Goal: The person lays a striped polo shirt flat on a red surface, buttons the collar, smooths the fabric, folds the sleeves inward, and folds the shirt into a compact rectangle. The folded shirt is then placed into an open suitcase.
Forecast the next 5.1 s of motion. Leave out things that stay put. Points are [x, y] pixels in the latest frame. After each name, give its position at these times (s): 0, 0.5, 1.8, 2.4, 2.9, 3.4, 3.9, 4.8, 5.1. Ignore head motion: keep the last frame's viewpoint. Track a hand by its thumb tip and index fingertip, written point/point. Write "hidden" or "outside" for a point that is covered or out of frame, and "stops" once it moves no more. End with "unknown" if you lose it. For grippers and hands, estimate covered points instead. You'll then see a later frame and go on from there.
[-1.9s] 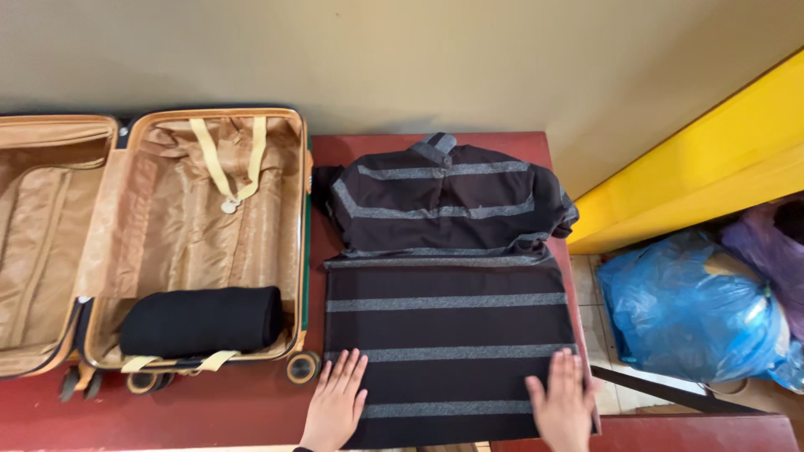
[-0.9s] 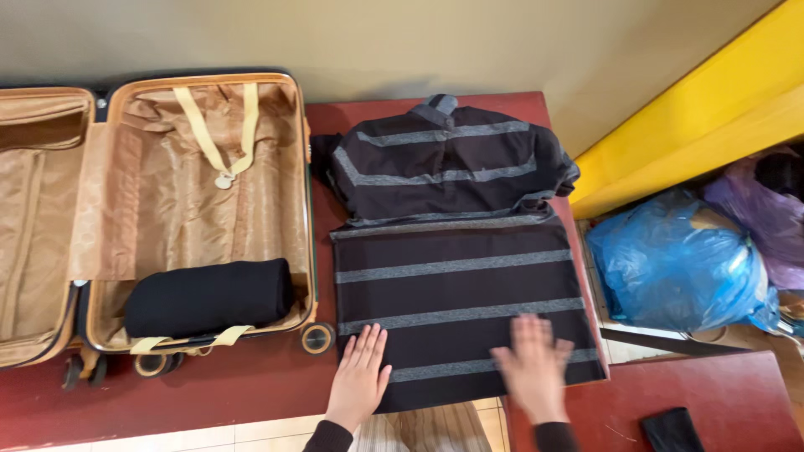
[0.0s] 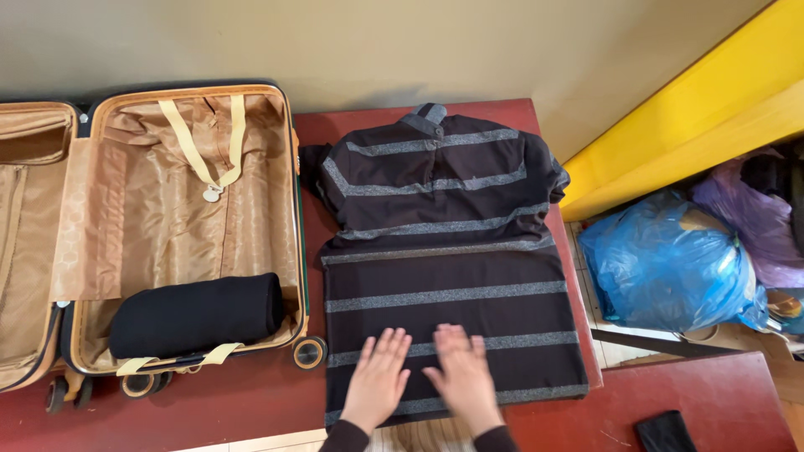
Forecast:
left hand: [407, 371]/[404, 336] [412, 361]/[411, 327] [386, 343]/[366, 311] [427, 363]/[427, 327] [429, 361]/[424, 323] [413, 331]/[399, 300] [395, 309]/[376, 280] [368, 275]/[359, 249] [378, 284]/[361, 255]
right hand: [430, 368]/[444, 331] [424, 360]/[432, 328] [505, 330]/[532, 304] [432, 360]/[436, 327] [432, 352]/[433, 320] [456, 327]/[464, 296] [502, 295]/[528, 269] [505, 276]/[523, 250] [527, 281]/[546, 259]

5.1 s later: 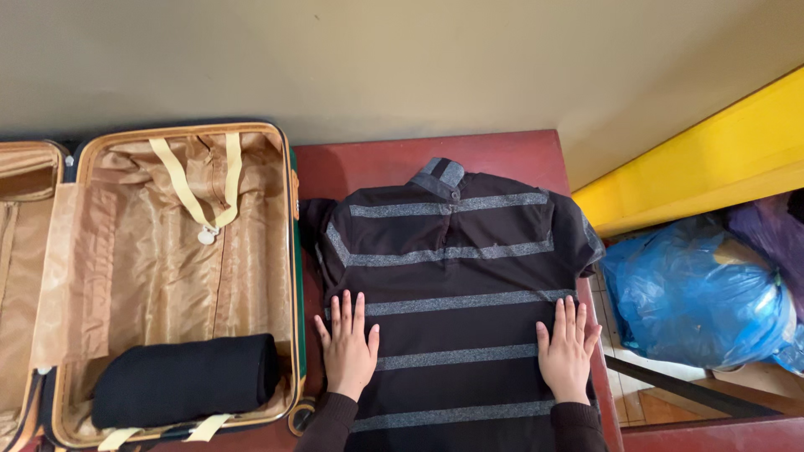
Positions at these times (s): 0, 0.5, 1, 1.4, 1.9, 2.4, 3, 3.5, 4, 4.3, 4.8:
black and gray striped polo shirt: [452, 309] [458, 336] [457, 337] [451, 335] [453, 327] [459, 320] [457, 328] stops
left hand: [375, 326]/[357, 295] [377, 363]/[361, 329] [397, 373]/[393, 338] [415, 375]/[418, 341] [414, 348]/[416, 315] [424, 337]/[423, 303] [338, 346]/[317, 321] [364, 343]/[355, 314] [399, 362]/[387, 325] [395, 361]/[385, 325] [415, 339]/[410, 304]
right hand: [538, 325]/[560, 301] [548, 361]/[570, 336] [493, 370]/[503, 334] [437, 376]/[443, 340] [438, 352]/[441, 320] [443, 342]/[449, 310] [580, 323]/[593, 324] [531, 326]/[544, 309] [547, 352]/[576, 327] [524, 360]/[546, 330] [487, 343]/[500, 307]

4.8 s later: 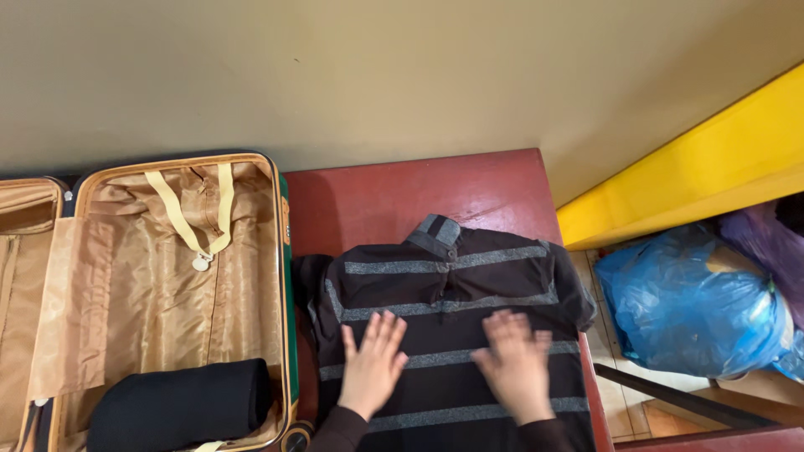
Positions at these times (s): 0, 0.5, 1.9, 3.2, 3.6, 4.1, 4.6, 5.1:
left hand: [406, 353]/[400, 318] [347, 262]/[344, 241] [351, 270]/[353, 260] [435, 309]/[433, 286] [439, 303]/[436, 298] [442, 295]/[439, 296] stops
right hand: [478, 354]/[491, 317] [561, 267]/[573, 232] [594, 247]/[597, 233] [445, 302]/[452, 294] [452, 303]/[454, 296] [454, 304]/[453, 295] [448, 303]/[449, 296] [446, 305]/[450, 299]

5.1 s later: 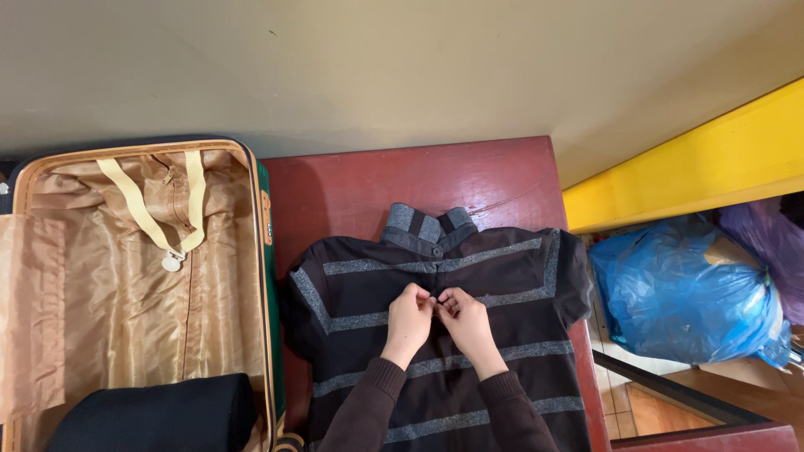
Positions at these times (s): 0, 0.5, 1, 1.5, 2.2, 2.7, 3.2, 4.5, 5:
black and gray striped polo shirt: [440, 339] [436, 340] [437, 340] [439, 338] [437, 337] [436, 336] [443, 344] [456, 351] [449, 345]
left hand: [432, 296]/[427, 299] [428, 298]/[424, 297] [426, 298]/[423, 298] [427, 297]/[423, 297] [426, 295]/[422, 295] [427, 294]/[421, 296] [441, 315]/[432, 290] [433, 356]/[434, 319] [426, 312]/[425, 290]
right hand: [438, 307]/[442, 300] [443, 305]/[442, 300] [439, 299]/[442, 299] [442, 295]/[442, 297] [437, 303]/[439, 291] [441, 302]/[436, 291] [449, 338]/[451, 308] [514, 392]/[536, 368] [542, 358]/[555, 346]

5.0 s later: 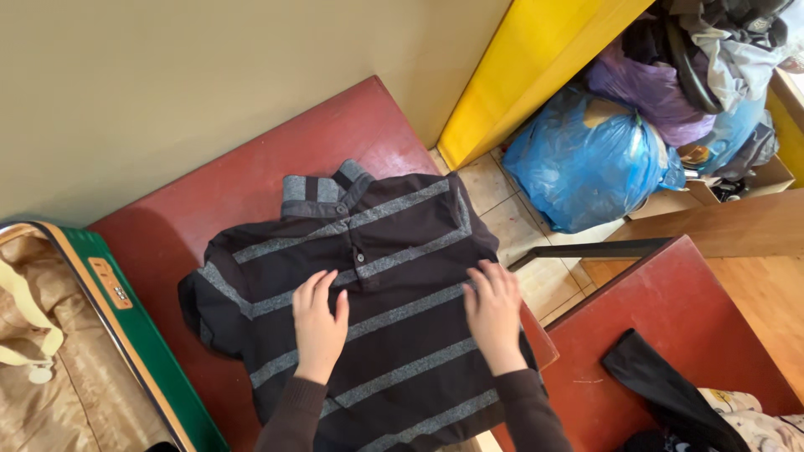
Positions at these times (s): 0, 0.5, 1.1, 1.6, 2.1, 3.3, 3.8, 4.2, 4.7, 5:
black and gray striped polo shirt: [377, 314] [380, 302] [376, 301] stops
left hand: [343, 294]/[333, 274] [366, 262]/[361, 248] [356, 238]/[342, 228] [357, 232]/[346, 231] [349, 236]/[351, 240] [365, 246]/[355, 239] [362, 246]/[355, 239] [359, 244]/[352, 239] [355, 241]/[353, 232] [368, 245]/[362, 239]
right hand: [467, 286]/[474, 270] [375, 252]/[377, 245] [374, 242]/[376, 238] [374, 248]/[377, 243] [375, 238]/[376, 239] [380, 253]/[387, 251] [375, 250]/[378, 245] [374, 250]/[377, 247] [390, 237]/[387, 232] [384, 240]/[389, 227]

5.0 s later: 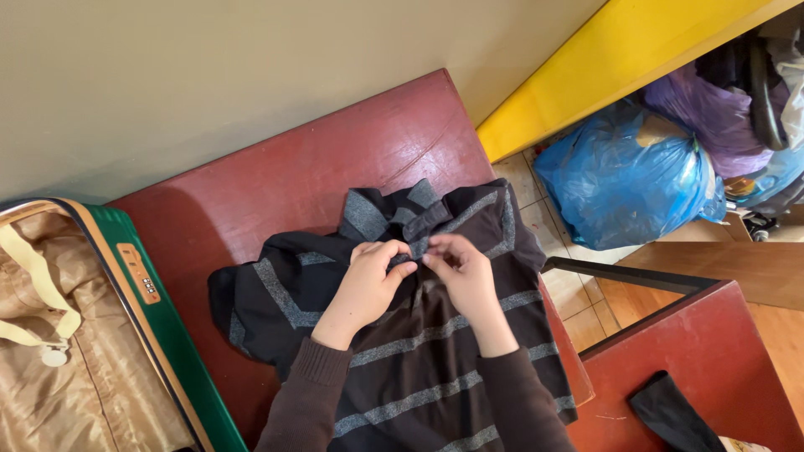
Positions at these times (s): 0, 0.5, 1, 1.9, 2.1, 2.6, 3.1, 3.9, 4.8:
right hand: [427, 258]/[433, 244] [419, 268]/[425, 263] [420, 268]/[423, 264] [422, 271]/[420, 263] [422, 271]/[420, 265] [421, 273]/[418, 267] [418, 272]/[418, 268] [422, 266]/[420, 265] [423, 263]/[423, 262]

